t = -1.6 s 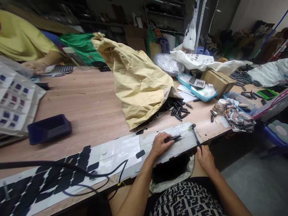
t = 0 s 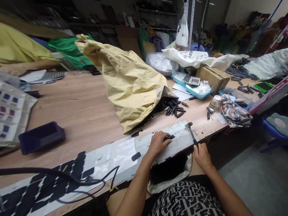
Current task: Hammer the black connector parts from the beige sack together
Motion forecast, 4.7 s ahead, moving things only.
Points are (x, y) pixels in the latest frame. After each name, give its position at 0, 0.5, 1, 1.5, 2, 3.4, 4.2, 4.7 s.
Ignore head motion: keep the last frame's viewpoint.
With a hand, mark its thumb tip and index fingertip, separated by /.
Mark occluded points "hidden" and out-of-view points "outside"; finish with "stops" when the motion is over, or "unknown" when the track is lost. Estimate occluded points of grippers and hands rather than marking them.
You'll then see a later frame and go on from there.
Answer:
small hammer with black handle: (194, 138) (184, 143) (179, 147) (190, 139) (192, 138) (184, 142) (181, 143) (194, 137)
black connector: hidden hidden hidden hidden hidden (167, 135) (167, 135) (170, 147)
left hand: (169, 140)/(169, 137) (166, 140)/(166, 138) (166, 140)/(166, 138) (166, 141)/(166, 139) (171, 154)/(171, 147) (168, 137)/(168, 134) (167, 137)/(168, 134) (170, 149)/(170, 146)
right hand: (195, 146)/(195, 149) (188, 152)/(190, 156) (183, 155)/(185, 159) (192, 148)/(193, 151) (195, 147)/(195, 150) (188, 149)/(188, 154) (185, 150)/(186, 153) (195, 145)/(196, 148)

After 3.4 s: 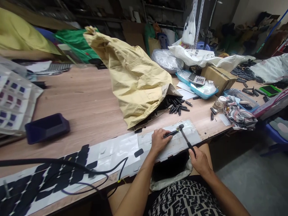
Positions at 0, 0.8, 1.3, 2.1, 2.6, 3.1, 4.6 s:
small hammer with black handle: (188, 142) (185, 143) (197, 137) stops
black connector: (171, 134) (170, 133) (173, 146) hidden hidden hidden hidden
black connector: hidden hidden hidden (158, 118) (169, 138) (172, 135) (172, 136)
left hand: (171, 136)/(171, 133) (171, 136)/(171, 133) (173, 148)/(174, 145) (159, 111)/(159, 114) (169, 140)/(168, 139) (173, 138)/(173, 133) (172, 138)/(172, 136)
right hand: (191, 149)/(191, 154) (189, 150)/(189, 153) (198, 145)/(199, 148) (198, 146)/(198, 149) stops

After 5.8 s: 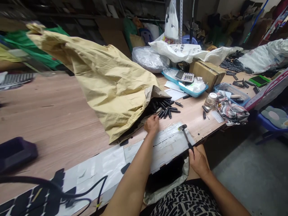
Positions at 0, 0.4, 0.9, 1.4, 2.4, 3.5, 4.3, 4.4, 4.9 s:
small hammer with black handle: (188, 141) (189, 141) (188, 142) (179, 148) (189, 140) (189, 141) (186, 144) (184, 146) (182, 147)
black connector: (159, 115) (160, 139) (162, 140) (162, 141) (165, 157) hidden hidden hidden hidden
black connector: hidden (161, 115) (161, 115) (161, 115) (161, 115) hidden (163, 142) stops
left hand: (157, 117)/(157, 117) (156, 139)/(156, 139) (163, 141)/(163, 138) (163, 143)/(163, 139) (166, 159)/(167, 155) unknown
right hand: (190, 150)/(191, 154) (190, 149)/(191, 153) (190, 150)/(190, 155) (184, 156)/(185, 158) (191, 149)/(192, 152) (191, 149)/(191, 153) (189, 152)/(190, 157) (188, 154)/(189, 159) (186, 156)/(187, 160)

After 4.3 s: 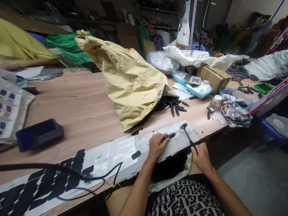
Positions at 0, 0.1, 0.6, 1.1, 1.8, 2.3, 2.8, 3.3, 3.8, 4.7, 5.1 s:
small hammer with black handle: (190, 140) (188, 142) (186, 143) (185, 142) (184, 143) (197, 135) (197, 135) (196, 136) (196, 136) (185, 146) (182, 148)
black connector: (173, 112) (173, 112) (173, 112) (173, 112) (173, 112) (173, 112) (173, 112) (172, 112) (169, 134) (168, 138) (167, 139)
left hand: (168, 138)/(169, 135) (168, 137)/(168, 135) (169, 137)/(169, 135) (169, 137)/(169, 134) (169, 137)/(169, 135) (172, 144)/(172, 142) (173, 133)/(171, 132) (173, 114)/(171, 114) (171, 135)/(170, 133) (170, 139)/(171, 137) (170, 139)/(171, 137)
right hand: (193, 147)/(194, 153) (191, 149)/(192, 154) (189, 151)/(190, 155) (188, 150)/(189, 154) (187, 151)/(189, 155) (198, 143)/(198, 146) (198, 143)/(198, 146) (197, 144)/(197, 147) (197, 144)/(197, 147) (190, 154)/(191, 158) (187, 156)/(188, 159)

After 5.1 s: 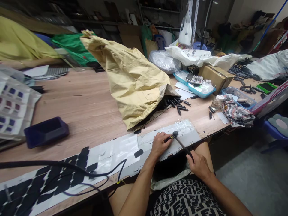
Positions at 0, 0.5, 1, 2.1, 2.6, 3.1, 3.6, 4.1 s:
small hammer with black handle: (184, 147) (199, 136) (198, 136) (197, 137) (196, 138) (187, 147) (185, 147) (198, 137)
black connector: (169, 138) (172, 138) (172, 147) hidden hidden hidden hidden hidden
left hand: (172, 138)/(173, 136) (174, 141)/(174, 138) (177, 148)/(177, 144) (172, 136)/(171, 135) (171, 139)/(172, 136) (171, 139)/(172, 137) (171, 139)/(172, 137) (172, 141)/(172, 141)
right hand: (189, 155)/(190, 158) (200, 144)/(199, 147) (199, 145)/(198, 147) (199, 145)/(198, 148) (197, 147)/(197, 150) (190, 153)/(191, 157) (188, 154)/(189, 159) (197, 143)/(197, 150)

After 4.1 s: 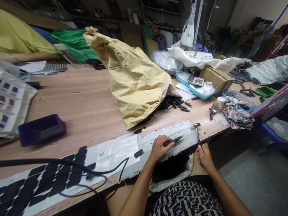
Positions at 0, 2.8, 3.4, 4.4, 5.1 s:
small hammer with black handle: (198, 139) (197, 140) (198, 139) (188, 145) (198, 137)
black connector: hidden (178, 122) (176, 134) (173, 133) (176, 150)
left hand: (173, 143)/(173, 142) (178, 123)/(177, 122) (177, 136)/(176, 132) (176, 135)/(176, 133) (176, 151)/(177, 147)

